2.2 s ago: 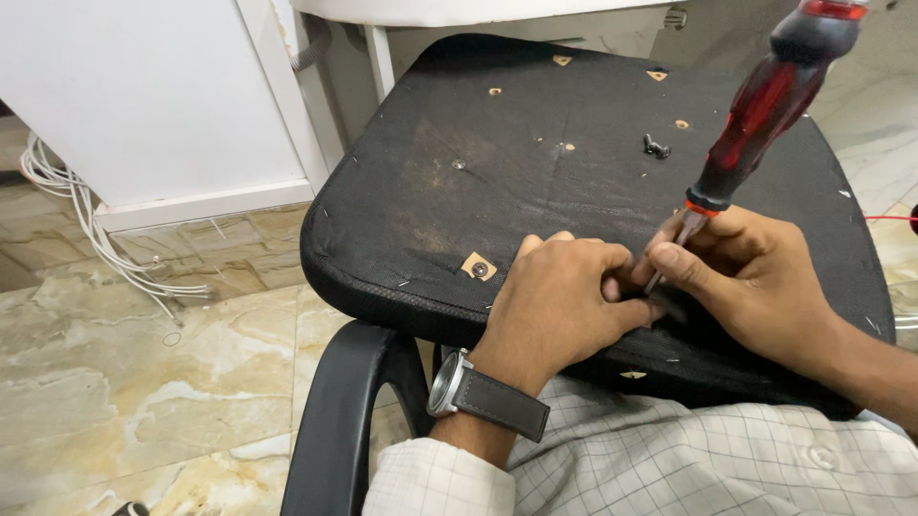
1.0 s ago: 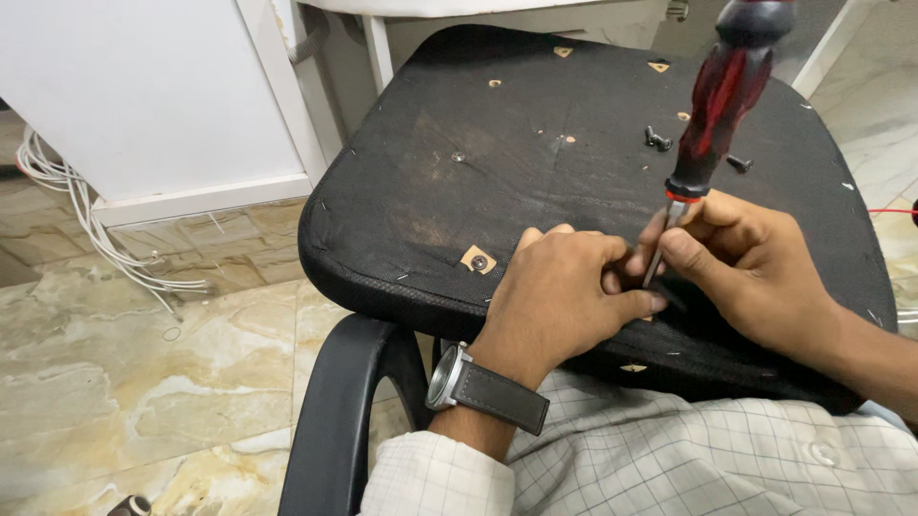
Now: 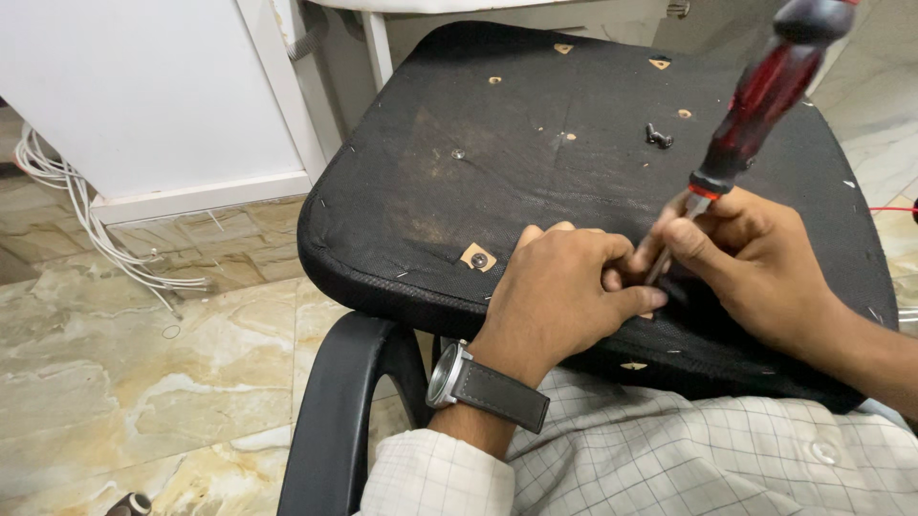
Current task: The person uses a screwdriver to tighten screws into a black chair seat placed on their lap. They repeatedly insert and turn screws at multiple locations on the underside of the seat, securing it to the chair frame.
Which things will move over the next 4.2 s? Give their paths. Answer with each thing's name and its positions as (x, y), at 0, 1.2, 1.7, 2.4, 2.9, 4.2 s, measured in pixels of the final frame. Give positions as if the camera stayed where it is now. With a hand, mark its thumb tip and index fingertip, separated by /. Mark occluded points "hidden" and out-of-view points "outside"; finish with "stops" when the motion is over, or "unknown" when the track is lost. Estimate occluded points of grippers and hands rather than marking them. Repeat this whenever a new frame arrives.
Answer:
red and black screwdriver: (729, 146) (720, 149) (731, 150) (722, 147) (731, 151) (760, 155)
right hand: (674, 225)/(656, 231) (682, 232)/(658, 237) (686, 233)/(665, 235) (679, 230)/(663, 227) (696, 230)/(659, 229) (690, 232)/(664, 244)

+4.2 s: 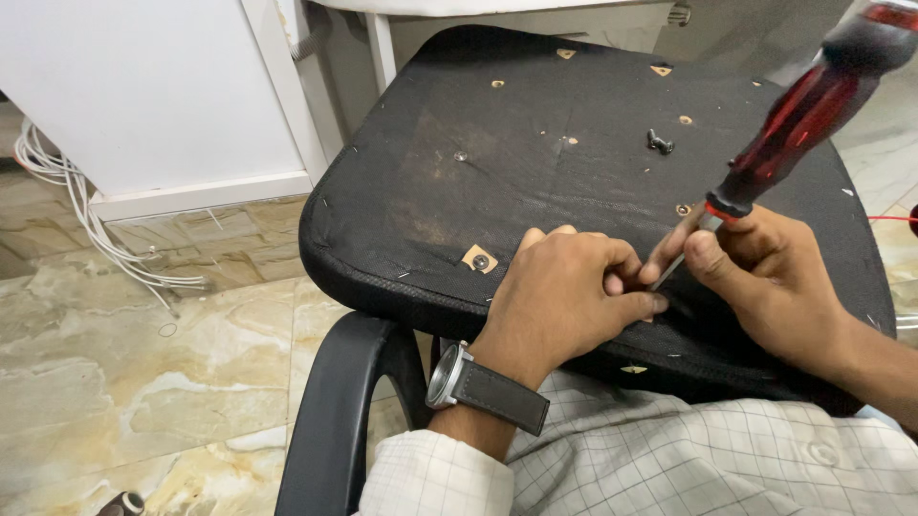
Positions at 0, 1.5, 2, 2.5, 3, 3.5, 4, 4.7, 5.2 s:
red and black screwdriver: (760, 163) (734, 156) (756, 166) (741, 156) (725, 152) (726, 153) (720, 154) (749, 166) (831, 111)
left hand: (662, 314)/(631, 299) (664, 313)/(625, 310) (661, 316)/(632, 304) (656, 316)/(620, 307) (655, 312)/(627, 296) (656, 315)/(628, 303) (656, 313)/(629, 303) (657, 315)/(632, 300) (651, 288)/(631, 289)
right hand: (691, 238)/(664, 250) (710, 234)/(663, 241) (684, 257)/(662, 259) (684, 238)/(658, 245) (680, 234)/(652, 233) (679, 233)/(661, 241) (675, 235)/(657, 234) (680, 235)/(654, 262) (795, 139)/(761, 190)

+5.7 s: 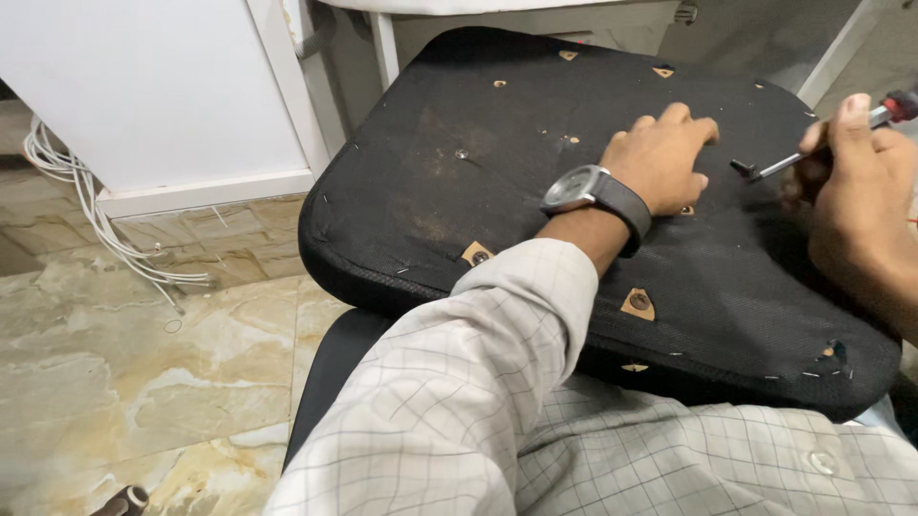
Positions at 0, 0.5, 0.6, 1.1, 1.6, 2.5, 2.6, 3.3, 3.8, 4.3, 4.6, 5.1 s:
red and black screwdriver: (898, 106) (894, 101) (893, 102) (868, 102) (730, 230) (763, 200) (749, 205) (733, 222) (726, 226) (719, 210) (715, 225) (716, 222)
small black screw: hidden hidden hidden hidden (600, 194) (627, 220) (623, 219) (601, 210) (599, 209) (607, 219) (596, 213) (592, 211)
left hand: (703, 185)/(709, 141) (698, 156)/(708, 104) (696, 159)/(695, 122) (658, 193)/(663, 187) (587, 201)/(578, 188) (622, 226)/(608, 219) (616, 218)/(587, 219) (609, 234)/(588, 189) (592, 215)/(605, 189) (600, 220)/(589, 208) (612, 237)/(580, 231) (613, 240)/(595, 214)
right hand: (857, 97)/(813, 166) (837, 104)/(799, 154) (828, 105)/(794, 154) (794, 119)/(768, 170) (723, 195)/(685, 174) (705, 192)/(710, 179) (696, 202)/(687, 173) (684, 225)/(665, 200) (676, 237)/(656, 213) (667, 214)/(642, 185) (664, 236)/(639, 209) (666, 230)/(640, 206)

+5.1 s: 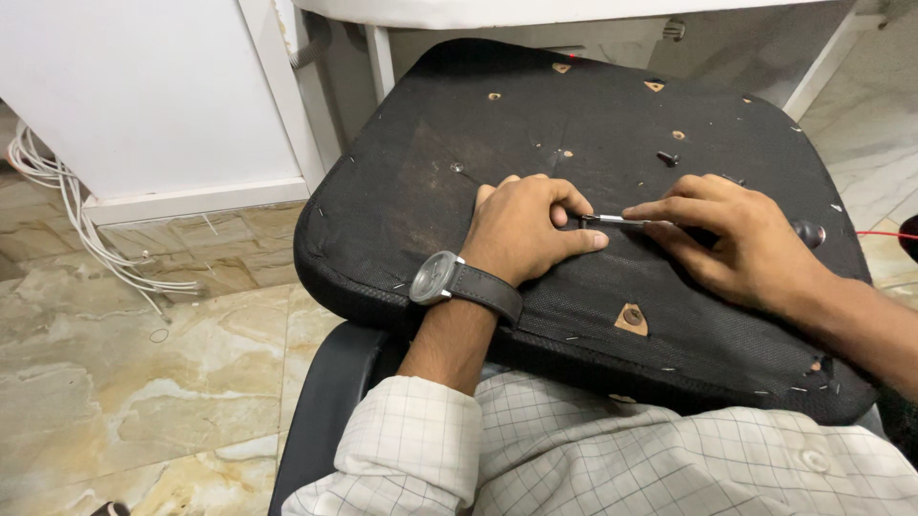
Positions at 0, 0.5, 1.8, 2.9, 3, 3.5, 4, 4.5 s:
left hand: (604, 249)/(587, 224) (600, 249)/(584, 225) (606, 251)/(585, 228) (593, 241)/(592, 221) (593, 234)/(590, 216) (579, 250)/(573, 218) (586, 240)/(570, 239) (589, 238)/(572, 245)
right hand: (655, 239)/(631, 216) (656, 246)/(626, 222) (654, 248)/(627, 227) (656, 242)/(630, 226) (653, 249)/(630, 235) (654, 242)/(628, 220) stops

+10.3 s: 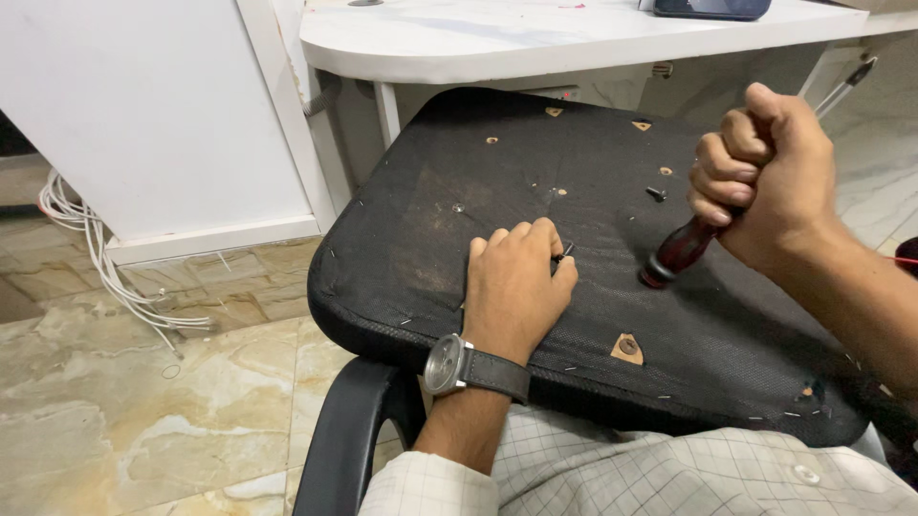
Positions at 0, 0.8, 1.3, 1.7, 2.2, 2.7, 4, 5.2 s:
red and black screwdriver: (746, 186) (719, 230) (718, 236) (737, 204) (731, 217) (700, 243) (703, 229) (722, 243)
small black screw: (567, 251) (584, 266) (589, 268) (588, 268) (590, 267) (590, 267) (589, 269) (592, 274)
left hand: (569, 260)/(554, 256) (577, 278)/(569, 273) (581, 281)/(575, 275) (583, 281)/(575, 274) (582, 279)/(576, 273) (585, 280)/(576, 274) stops
right hand: (756, 87)/(776, 154) (719, 125)/(763, 192) (723, 137)/(765, 199) (719, 117)/(769, 187) (729, 111)/(777, 185) (697, 141)/(750, 208) (682, 146)/(732, 201) (666, 211)/(732, 254)

